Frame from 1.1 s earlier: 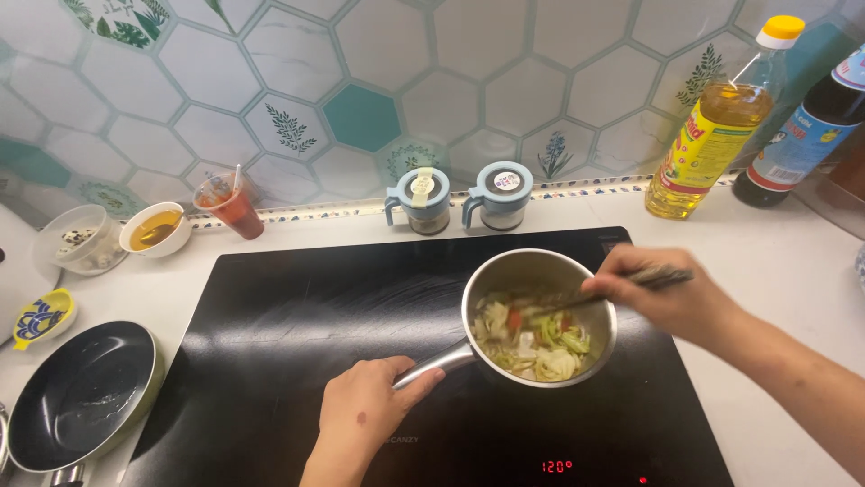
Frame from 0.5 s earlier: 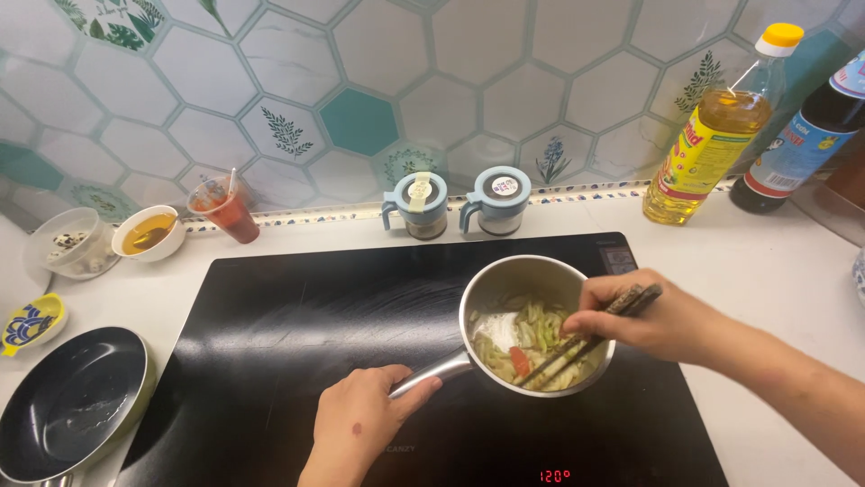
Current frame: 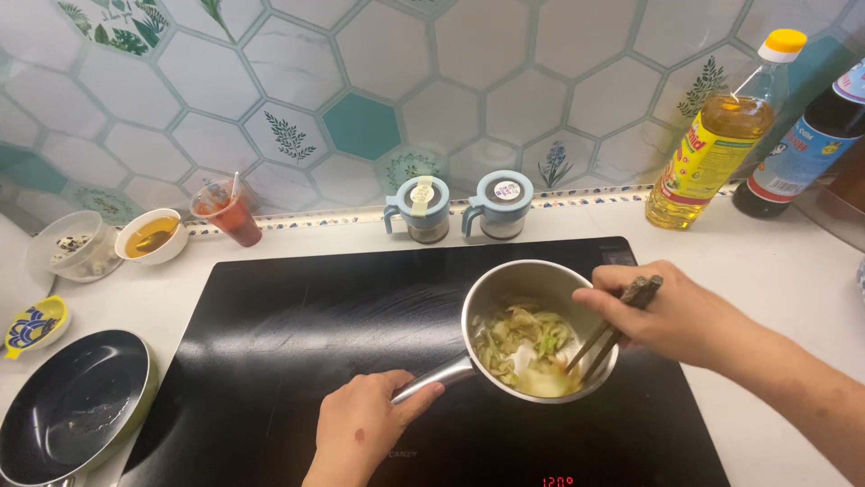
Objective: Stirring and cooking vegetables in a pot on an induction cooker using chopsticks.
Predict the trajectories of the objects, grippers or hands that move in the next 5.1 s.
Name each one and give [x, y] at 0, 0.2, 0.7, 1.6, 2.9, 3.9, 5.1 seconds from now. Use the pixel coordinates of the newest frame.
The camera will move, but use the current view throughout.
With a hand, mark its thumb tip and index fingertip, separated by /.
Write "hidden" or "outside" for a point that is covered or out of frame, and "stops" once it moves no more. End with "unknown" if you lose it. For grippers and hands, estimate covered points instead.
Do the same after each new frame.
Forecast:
pair of dark wooden chopsticks: [612, 329] [572, 328] [592, 318] [582, 327] [612, 344] [593, 313] [594, 312]
right hand: [580, 298]/[601, 319] [561, 309]/[560, 321] [581, 306]/[585, 313] [579, 298]/[577, 314] [577, 324]/[607, 336] [572, 317]/[577, 313] [561, 316]/[572, 310]

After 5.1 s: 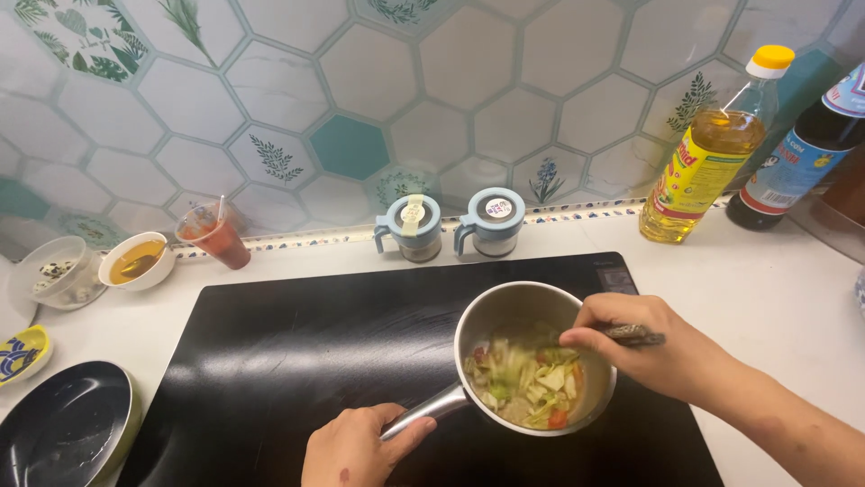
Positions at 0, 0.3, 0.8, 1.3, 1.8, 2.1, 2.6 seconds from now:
pair of dark wooden chopsticks: [597, 337] [578, 371] [610, 365] [625, 350] [580, 386] [610, 325] [573, 370]
right hand: [563, 341]/[575, 335] [564, 372]/[573, 363] [592, 355]/[607, 355] [585, 352]/[613, 340] [567, 383]/[576, 380] [593, 317]/[600, 320] [560, 365]/[573, 362]

